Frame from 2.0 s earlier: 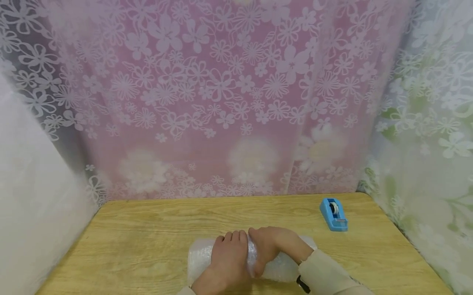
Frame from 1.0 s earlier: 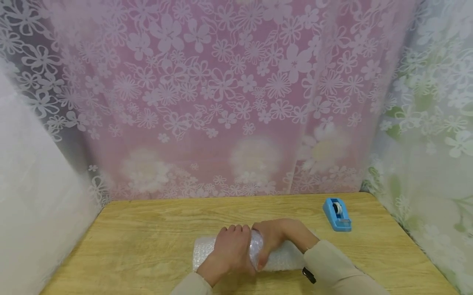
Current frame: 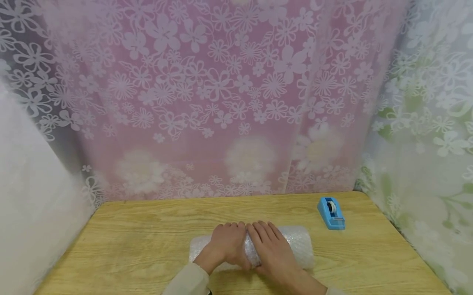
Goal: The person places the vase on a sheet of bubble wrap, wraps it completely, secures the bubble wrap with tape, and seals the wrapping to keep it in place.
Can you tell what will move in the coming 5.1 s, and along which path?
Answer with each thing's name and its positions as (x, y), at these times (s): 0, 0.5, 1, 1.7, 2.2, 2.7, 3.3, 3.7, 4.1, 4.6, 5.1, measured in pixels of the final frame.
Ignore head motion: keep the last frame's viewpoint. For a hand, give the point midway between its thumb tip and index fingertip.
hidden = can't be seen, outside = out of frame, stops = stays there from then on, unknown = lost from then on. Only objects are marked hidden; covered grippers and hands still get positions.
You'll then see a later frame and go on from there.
left hand: (252, 249) (253, 250) (255, 259) (257, 249) stops

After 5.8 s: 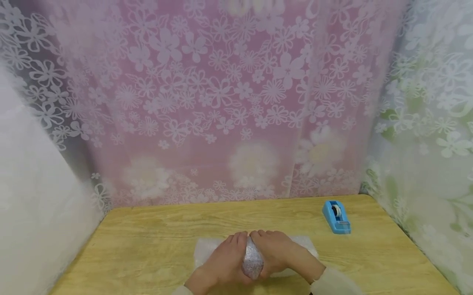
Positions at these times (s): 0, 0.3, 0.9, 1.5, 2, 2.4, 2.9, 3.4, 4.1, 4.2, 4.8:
piece of clear tape: hidden hidden hidden hidden hidden hidden hidden (341, 225) (339, 231) (339, 232) (319, 228)
right hand: (259, 259) (259, 258) (260, 258) (289, 228) unknown

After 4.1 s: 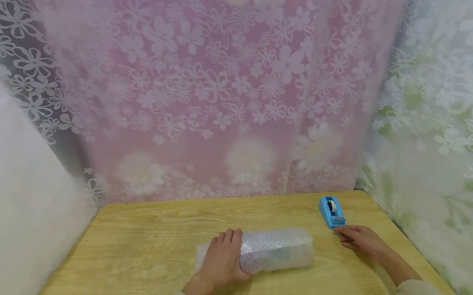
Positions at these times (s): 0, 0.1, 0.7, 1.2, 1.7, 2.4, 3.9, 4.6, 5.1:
piece of clear tape: (335, 228) (335, 228) (315, 225) (281, 236) (250, 251) stops
right hand: (340, 229) (339, 229) (322, 228) (292, 235) (261, 250) (255, 251) (250, 258) (250, 255) (250, 254)

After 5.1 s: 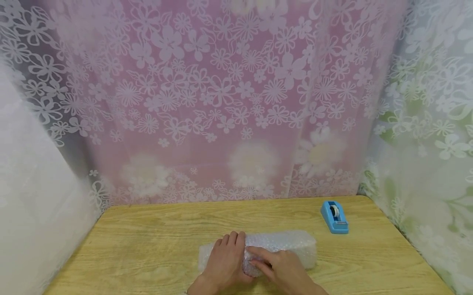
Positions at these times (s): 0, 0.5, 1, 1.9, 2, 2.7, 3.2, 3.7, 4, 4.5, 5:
piece of clear tape: (250, 253) (251, 253) (251, 253) (250, 251) (250, 251) (250, 244) (252, 243) (250, 244) (251, 247) (252, 248) hidden
right hand: (253, 256) (256, 252) (256, 258) (255, 253) (254, 251) (254, 242) (254, 241) (253, 242) (252, 248) (253, 252) (259, 250)

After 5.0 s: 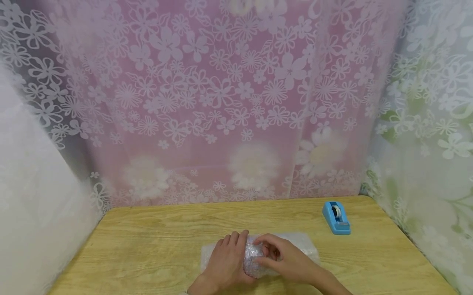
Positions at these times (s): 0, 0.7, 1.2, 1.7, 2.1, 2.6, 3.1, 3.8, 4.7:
vase rolled in bubble wrap: (259, 256) (258, 254) (255, 253) (252, 250) (251, 247) (248, 244) (249, 246) (250, 241) (251, 236)
left hand: (258, 254) (261, 252) (250, 237) (249, 242) (246, 246) (244, 246) (242, 244) (244, 229) (246, 221)
right hand: (260, 251) (271, 273) (269, 266) (267, 264) (265, 257) (262, 247) (263, 244) (262, 229) (261, 220)

